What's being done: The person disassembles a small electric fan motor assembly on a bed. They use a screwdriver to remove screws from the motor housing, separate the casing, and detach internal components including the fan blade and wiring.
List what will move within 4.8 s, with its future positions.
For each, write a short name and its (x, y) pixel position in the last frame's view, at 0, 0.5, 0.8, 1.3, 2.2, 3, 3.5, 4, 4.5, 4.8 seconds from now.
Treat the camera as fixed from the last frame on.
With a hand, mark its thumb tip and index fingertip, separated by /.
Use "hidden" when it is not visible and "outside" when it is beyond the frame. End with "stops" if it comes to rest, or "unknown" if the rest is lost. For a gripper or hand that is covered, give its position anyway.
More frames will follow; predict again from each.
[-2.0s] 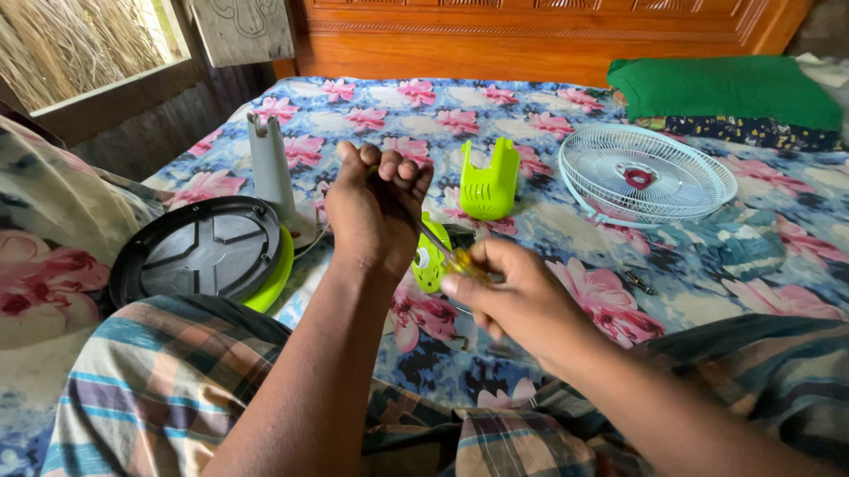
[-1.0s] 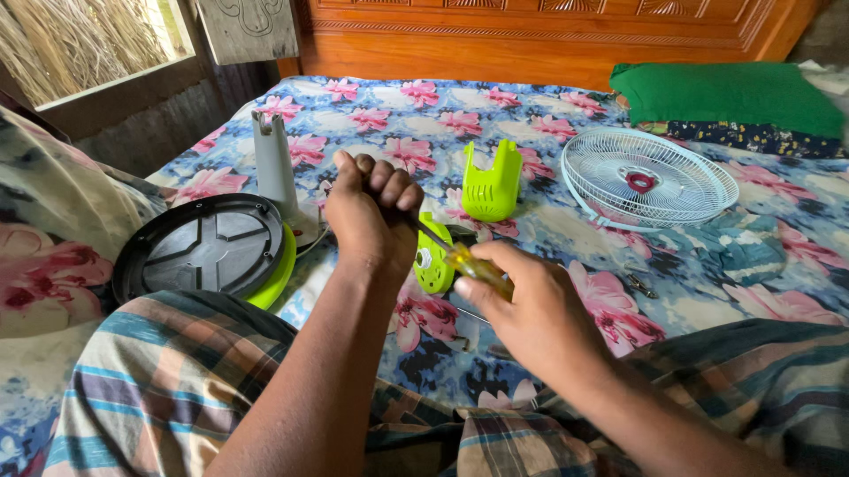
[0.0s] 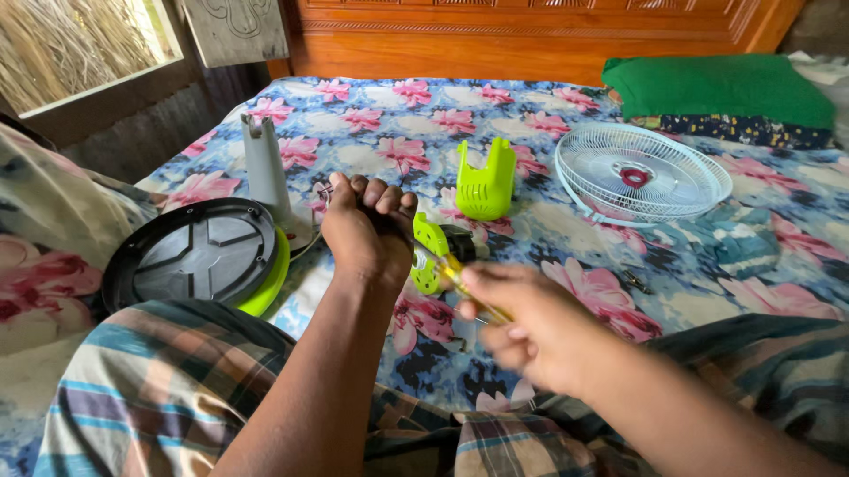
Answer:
yellow-handled screwdriver: (450, 270) (466, 292) (457, 279) (460, 275) (451, 279) (446, 293) (485, 256) (475, 257) (559, 269) (560, 299)
small lime-green plastic knob: hidden hidden hidden hidden hidden hidden (462, 92) (394, 98) (412, 180) (464, 195)
left hand: (331, 173)/(358, 196) (360, 195)/(386, 215) (341, 205)/(366, 218) (346, 196)/(371, 210) (348, 191)/(374, 208) (364, 157)/(390, 187) (483, 90)/(500, 139) (409, 94)/(442, 101) (423, 172)/(418, 170) (481, 196)/(461, 176)
right hand: (475, 275)/(459, 288) (484, 284)/(464, 307) (462, 306)/(470, 286) (472, 287)/(463, 303) (488, 280)/(485, 311) (478, 277)/(453, 300) (502, 253)/(482, 253) (489, 264)/(474, 269) (568, 293)/(564, 289) (553, 273)/(552, 260)

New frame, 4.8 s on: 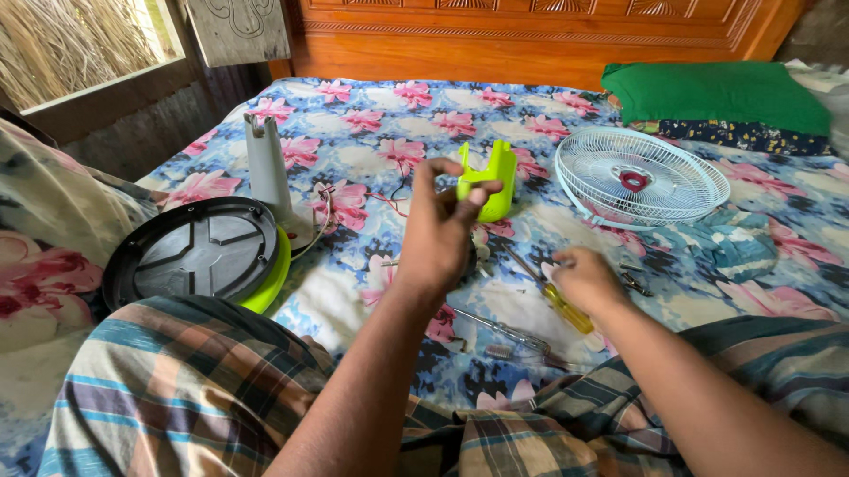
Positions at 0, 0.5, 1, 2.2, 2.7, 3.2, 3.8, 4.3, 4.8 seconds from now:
small lime-green plastic knob: (463, 189) (519, 203) (523, 213) (547, 267) (519, 260) (566, 253) (586, 272) stops
left hand: (480, 191)/(460, 171) (531, 208)/(513, 181) (532, 217)/(516, 191) (560, 358)/(536, 335) (539, 320)/(518, 291) (543, 330)/(528, 320) (548, 334)/(532, 323) (548, 332)/(530, 321) (503, 280)/(480, 260)
right hand: (552, 268)/(551, 256) (529, 215)/(535, 185) (530, 221)/(536, 207) (547, 270)/(544, 262) (519, 271)/(518, 258) (564, 262)/(568, 253) (657, 79)/(649, 65) unknown

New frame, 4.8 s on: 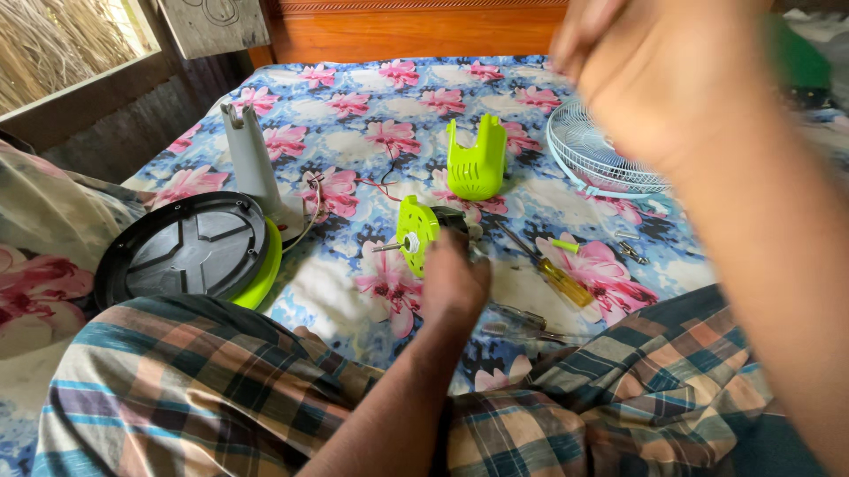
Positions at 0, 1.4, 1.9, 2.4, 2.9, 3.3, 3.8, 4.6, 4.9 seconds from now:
fan motor assembly with green plate: (430, 233) (443, 245) (449, 224) (443, 240) (424, 239) (426, 243) stops
clear slim tester screwdriver: (515, 314) (515, 314) (515, 314) (515, 314) (515, 314) (527, 272) (543, 220) (506, 212) (508, 212)
left hand: (485, 258)/(461, 239) (446, 292)/(396, 233) (437, 232)/(408, 208) (434, 244)/(397, 221) (475, 249)/(470, 241) (480, 265)/(471, 255) (491, 261)/(484, 252) stops

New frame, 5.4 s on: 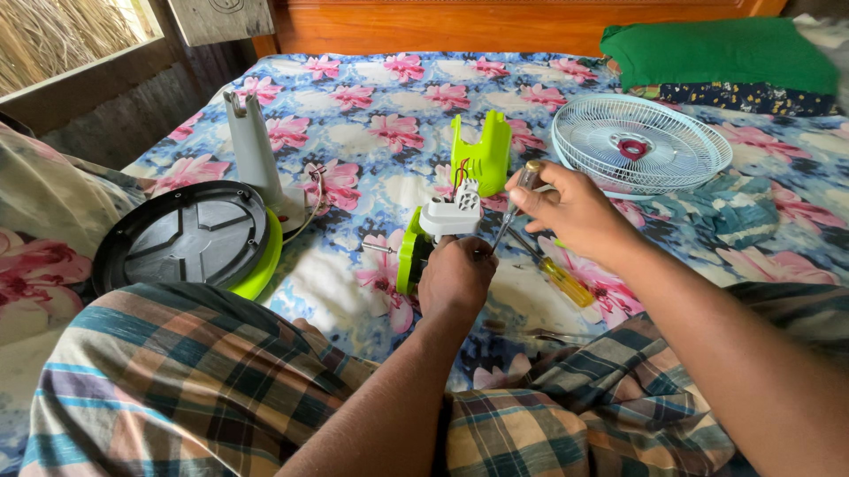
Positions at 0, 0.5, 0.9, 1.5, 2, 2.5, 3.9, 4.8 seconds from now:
fan motor assembly with green plate: (432, 241) (433, 243) (414, 231) (397, 227) stops
clear slim tester screwdriver: (515, 205) (544, 191) (552, 240) (552, 255) (580, 160) (588, 161) (653, 143) (540, 244)
left hand: (496, 258)/(488, 253) (493, 257)/(489, 251) (472, 232)/(464, 226) (446, 215)/(438, 215) (444, 215)/(435, 214) (442, 212)/(432, 212) (440, 211)/(430, 213) (448, 216)/(439, 215)
right hand: (515, 193)/(512, 189) (556, 174)/(549, 154) (538, 248)/(535, 242) (513, 238)/(513, 237) (543, 141)/(541, 128) (574, 108)/(554, 121) (622, 101)/(609, 108) (521, 259)/(524, 260)

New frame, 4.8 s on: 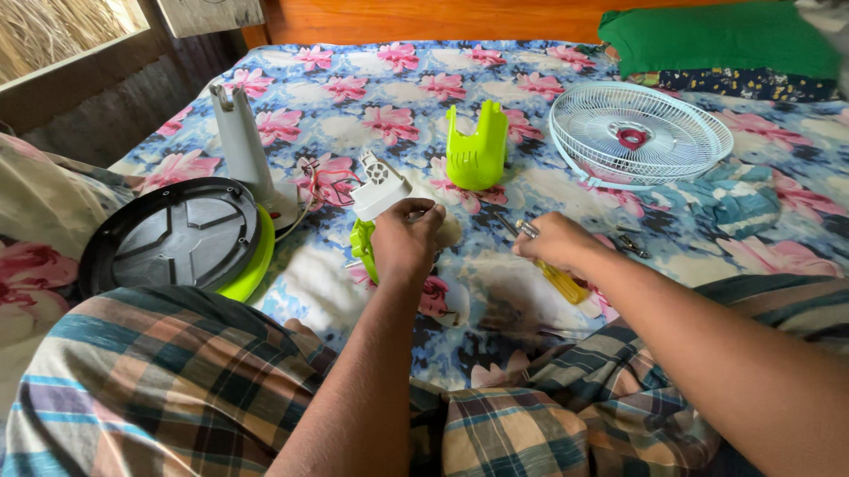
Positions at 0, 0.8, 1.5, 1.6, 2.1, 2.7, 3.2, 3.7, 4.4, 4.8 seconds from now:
fan motor assembly with green plate: (387, 221) (388, 222) (396, 226) (396, 225) (405, 227) (430, 237) (427, 234) stops
clear slim tester screwdriver: (535, 237) (531, 235) (536, 229) (541, 223) (525, 247) (526, 173) (511, 191) stops
left hand: (440, 210)/(431, 210) (443, 212)/(432, 211) (456, 219)/(445, 216) (456, 220)/(446, 217) (466, 231)/(457, 228) (487, 259)/(480, 250) stops
right hand: (516, 252)/(520, 253) (514, 252)/(516, 256) (521, 243)/(525, 247) (524, 238)/(530, 240) (509, 266)/(511, 265) (536, 142)/(534, 143) (515, 158)/(516, 153) stops

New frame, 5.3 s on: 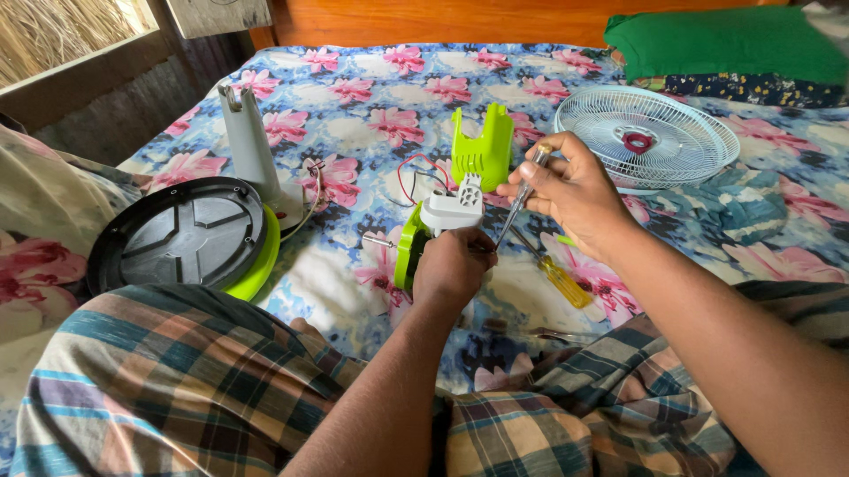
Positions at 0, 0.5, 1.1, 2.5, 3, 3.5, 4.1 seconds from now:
clear slim tester screwdriver: (521, 195) (519, 197) (520, 203) (512, 199) (504, 201) stops
right hand: (525, 170)/(528, 160) (525, 170)/(528, 161) (530, 169)/(519, 164) (535, 132)/(519, 155) (527, 143)/(516, 157) (533, 142)/(512, 163) (535, 140)/(517, 158)

